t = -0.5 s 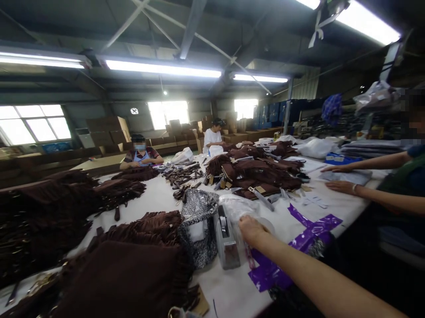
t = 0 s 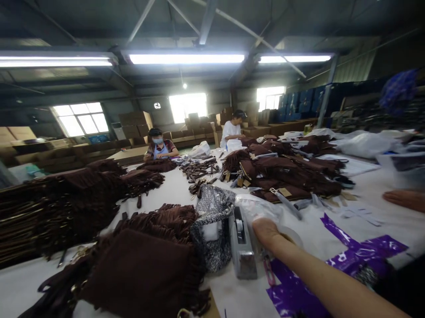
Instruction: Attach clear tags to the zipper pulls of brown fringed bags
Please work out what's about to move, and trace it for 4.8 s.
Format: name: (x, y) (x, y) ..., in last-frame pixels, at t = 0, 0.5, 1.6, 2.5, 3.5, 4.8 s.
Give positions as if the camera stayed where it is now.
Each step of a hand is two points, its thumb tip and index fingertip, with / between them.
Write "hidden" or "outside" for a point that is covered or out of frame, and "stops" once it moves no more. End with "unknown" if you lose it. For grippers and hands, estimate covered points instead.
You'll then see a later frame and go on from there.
brown fringed bag: hidden (139, 284) outside (125, 317) stops
small clear plastic tag: hidden (256, 316) outside outside outside outside

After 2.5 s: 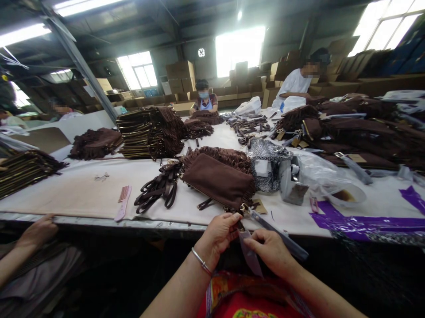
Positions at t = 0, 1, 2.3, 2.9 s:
small clear plastic tag: (251, 254) (241, 248) (229, 218) (225, 218)
left hand: (241, 215)/(240, 218) (234, 230)/(232, 237) (232, 214)/(233, 222) (228, 219)/(230, 225)
right hand: (246, 240)/(252, 249) (237, 227)/(245, 241) (239, 222)/(229, 213) (232, 216)/(232, 222)

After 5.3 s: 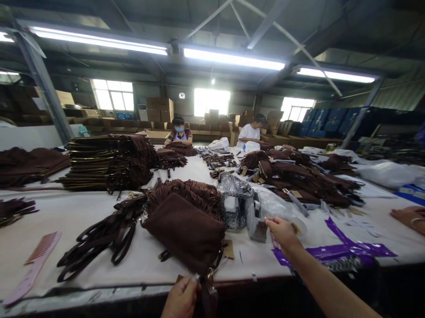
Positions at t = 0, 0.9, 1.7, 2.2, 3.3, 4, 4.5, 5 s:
brown fringed bag: (186, 232) (185, 232) (186, 234) (186, 233) (188, 242) stops
small clear plastic tag: (197, 279) (195, 279) (196, 289) hidden (195, 301) (196, 304) (201, 311) (205, 307)
left hand: (200, 273)/(198, 290) (199, 275)/(197, 293) (196, 298)/(198, 303) (189, 305)/(196, 287) (194, 292)/(192, 314) (196, 298)/outside outside (193, 315)/outside

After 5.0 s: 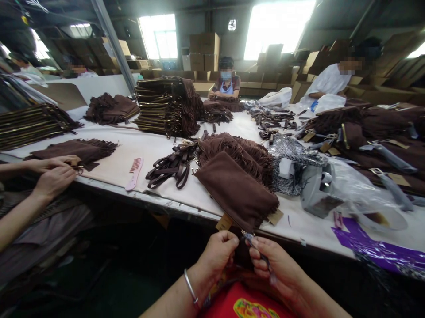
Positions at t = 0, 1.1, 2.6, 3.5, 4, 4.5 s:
brown fringed bag: (236, 191) (234, 194) (221, 181) (327, 160) (408, 144) (408, 144)
left hand: (238, 240)/(236, 245) (247, 236)/(246, 251) (247, 186)/(249, 183) unknown
right hand: (250, 240)/(250, 245) (247, 248)/(246, 256) (301, 242)/(284, 233) unknown

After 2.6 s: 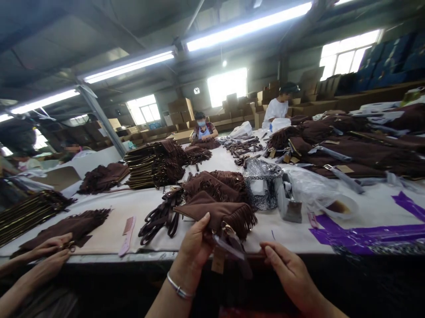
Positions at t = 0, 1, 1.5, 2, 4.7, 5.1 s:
brown fringed bag: (216, 216) (292, 169) (337, 142) stops
brown fringed bag: (209, 185) (209, 185) (209, 185) (209, 185) hidden (208, 196)
long clear plastic sleeve: hidden hidden hidden hidden (253, 186) (253, 246)

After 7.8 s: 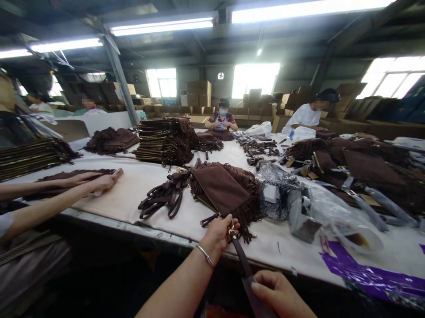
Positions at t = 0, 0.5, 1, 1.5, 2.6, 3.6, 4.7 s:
long clear plastic sleeve: (258, 300) (254, 275) (238, 266) (244, 267) (219, 271) (217, 243) (221, 244)
left hand: (233, 214)/(231, 217) (232, 213)/(230, 217) (231, 210)/(231, 216) (228, 222)/(232, 227) (225, 232)/(228, 242) (224, 238)/(225, 245) (229, 236)/(224, 247)
right hand: (251, 284)/(253, 294) (236, 234)/(234, 241) (232, 239)/(230, 246) (230, 231)/(230, 231) (235, 232)/(226, 225) (224, 235)/(224, 243) (329, 216)/(327, 217)

